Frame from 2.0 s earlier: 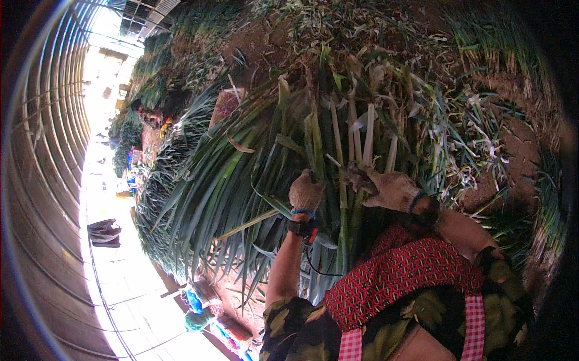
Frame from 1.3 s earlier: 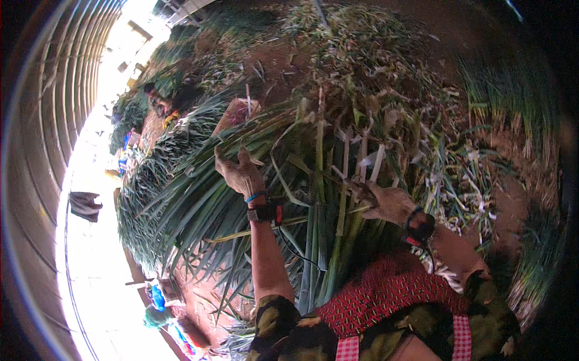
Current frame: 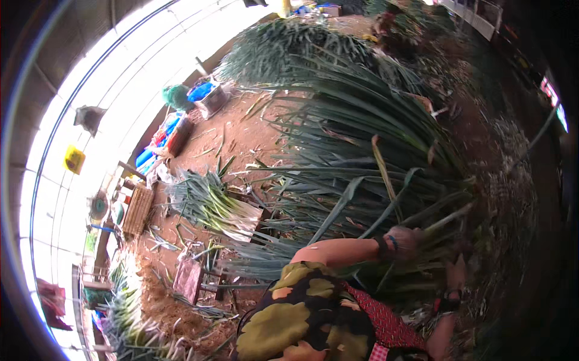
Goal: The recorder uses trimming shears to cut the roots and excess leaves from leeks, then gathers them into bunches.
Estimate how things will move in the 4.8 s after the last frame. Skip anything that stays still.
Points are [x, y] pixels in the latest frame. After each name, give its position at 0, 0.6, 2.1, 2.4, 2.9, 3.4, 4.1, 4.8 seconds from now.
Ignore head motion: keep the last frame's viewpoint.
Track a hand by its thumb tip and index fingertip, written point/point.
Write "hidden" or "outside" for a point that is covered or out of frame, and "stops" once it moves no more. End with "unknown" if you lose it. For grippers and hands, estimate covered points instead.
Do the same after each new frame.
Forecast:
metal trimming tool: hidden [439, 247] [423, 258] [413, 255] [412, 246] [418, 247] [418, 253] [404, 244]
long leek: [423, 233] [413, 234] [423, 248] stops
loose green leek leaf: hidden hidden [429, 191] [422, 196] [425, 221] [506, 234] hidden hidden
pair of leeks: hidden hidden hidden hidden hidden [417, 161] [425, 181] [404, 195]
left hand: [411, 242]/[414, 233] [391, 252]/[395, 235] [409, 190]/[411, 180] [407, 205]/[409, 194] [460, 212]/[462, 210] [411, 166]/[412, 160] [408, 189]/[413, 174] [389, 205]/[389, 190]
right hand: [444, 258]/[456, 247] [429, 260]/[449, 254] [403, 279]/[430, 264] [396, 273]/[421, 259] [395, 269]/[419, 253] [403, 269]/[424, 256] [399, 270]/[427, 259] [391, 265]/[414, 257]

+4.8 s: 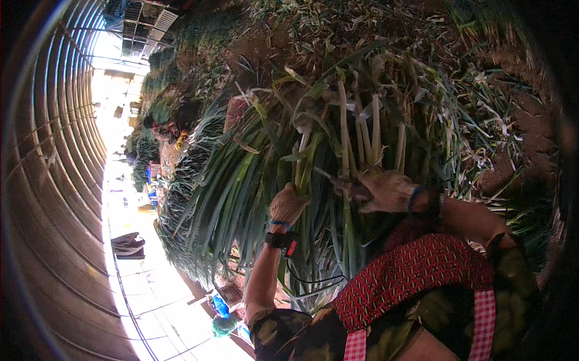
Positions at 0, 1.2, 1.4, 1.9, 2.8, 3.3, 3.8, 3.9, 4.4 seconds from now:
metal trimming tool: [346, 187] [356, 167] [360, 148] [361, 159] [354, 162] [358, 156] [351, 156] [358, 143] [372, 150]
pair of leeks: [299, 176] [300, 162] [317, 157] [310, 175] [308, 193] [313, 187] [319, 183] [324, 179] [317, 152]
left hand: [307, 197]/[294, 192] [323, 170]/[309, 165] [338, 177]/[321, 163] [322, 206]/[305, 197] [336, 220]/[319, 210] [340, 215]/[322, 206] [342, 212]/[323, 202] [344, 210]/[326, 199] [346, 179]/[335, 165]
right hand: [366, 203]/[363, 172] [374, 193]/[375, 153] [372, 179]/[378, 141] [373, 185]/[372, 150] [370, 186]/[368, 149] [373, 179]/[371, 144] [369, 179]/[370, 144] [369, 170]/[372, 135] [387, 177]/[388, 135]

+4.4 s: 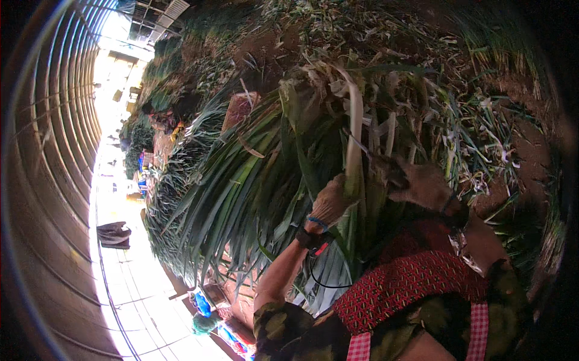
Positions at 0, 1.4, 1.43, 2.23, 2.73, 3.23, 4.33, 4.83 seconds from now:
metal trimming tool: [385, 168] [357, 229] [357, 229] [355, 215] [333, 195] [323, 178] [386, 188] [383, 203]
pair of leeks: [353, 171] [367, 171] stops
slender leek: hidden [302, 193] [303, 193] [316, 205] [320, 208] [322, 214] [349, 164] [349, 164]
thin leek: hidden hidden hidden hidden hidden hidden [279, 151] [328, 166]
left hand: [353, 193]/[343, 178] [316, 211]/[289, 192] [316, 211]/[288, 193] [335, 226]/[313, 213] [343, 234]/[320, 224] [335, 237]/[324, 222] [286, 164]/[278, 159] [334, 189]/[323, 185]
right hand: [396, 196]/[401, 155] [376, 253]/[373, 216] [377, 254]/[373, 218] [377, 236]/[368, 198] [355, 216]/[349, 181] [341, 196]/[337, 165] [393, 221]/[390, 176] [389, 228]/[392, 193]

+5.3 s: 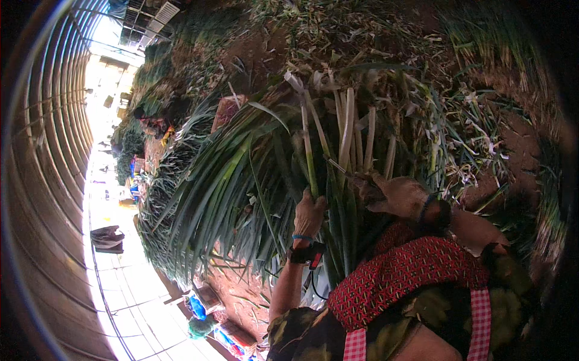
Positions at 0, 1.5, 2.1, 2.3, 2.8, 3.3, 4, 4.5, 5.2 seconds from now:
metal trimming tool: [364, 186] [336, 137] [355, 164] [360, 167] [350, 186] [366, 190] [351, 138] [354, 145] [376, 166]
thick leek: hidden hidden [239, 150] [244, 142] [286, 158] [319, 170] [324, 174] [320, 163] [320, 163]
left hand: [322, 198]/[312, 189] [332, 211]/[322, 197] [242, 161]/[233, 155] [245, 156]/[241, 150] [290, 176]/[282, 170] [330, 189]/[318, 188] [335, 201]/[325, 198] [317, 218]/[314, 213] [239, 146]/[236, 145]
right hand: [372, 212]/[373, 175] [340, 156]/[348, 125] [367, 190]/[368, 152] [366, 190]/[368, 152] [371, 206]/[363, 173] [376, 214]/[374, 175] [357, 161]/[363, 126] [367, 167]/[371, 137] [383, 188]/[382, 163]

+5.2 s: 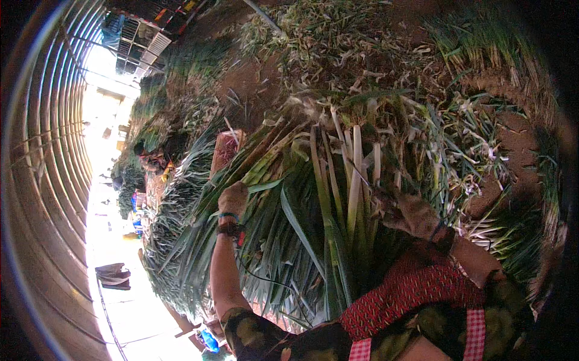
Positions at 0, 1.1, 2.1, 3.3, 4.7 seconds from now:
metal trimming tool: [385, 202] [362, 210] [361, 212] [339, 190] [374, 206]
slim curved leek: [244, 176] [305, 193] [307, 199] [312, 224] [333, 225]
left hand: [244, 190]/[241, 188] [307, 212]/[297, 209] [310, 223]/[299, 218] [321, 256]/[311, 253] [267, 218]/[260, 210]
right hand: [392, 224]/[390, 199] [370, 241]/[364, 215] [365, 236]/[370, 194] [348, 209]/[350, 173] [377, 224]/[377, 193]

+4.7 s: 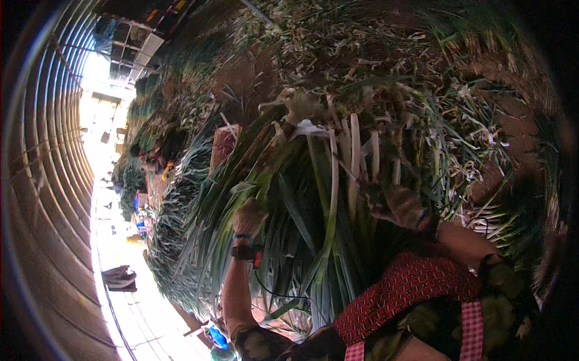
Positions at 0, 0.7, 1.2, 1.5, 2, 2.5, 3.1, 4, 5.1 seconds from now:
metal trimming tool: [373, 195] [366, 215] [345, 174] [336, 142] [346, 159] [345, 152] [362, 188] [326, 222] [340, 185]
thick leafy leek: [261, 194] [322, 208] [319, 206] [323, 205] [316, 212] [326, 211] [305, 202] [305, 202] hidden
leafy leek: hidden hidden hidden hidden hidden hidden [242, 200] [256, 203] [315, 205]
left hand: [266, 213]/[258, 205] [334, 231]/[321, 226] [331, 232]/[319, 227] [334, 233]/[322, 228] [330, 237]/[323, 230] [338, 242]/[328, 234] [252, 214]/[245, 209] [261, 218]/[248, 204] [331, 233]/[315, 217]
right hand: [377, 213]/[376, 182] [377, 237]/[376, 200] [355, 196]/[358, 158] [340, 167]/[348, 134] [355, 184]/[357, 148] [350, 175]/[355, 141] [375, 213]/[372, 172] [344, 242]/[332, 203] [352, 203]/[356, 168]

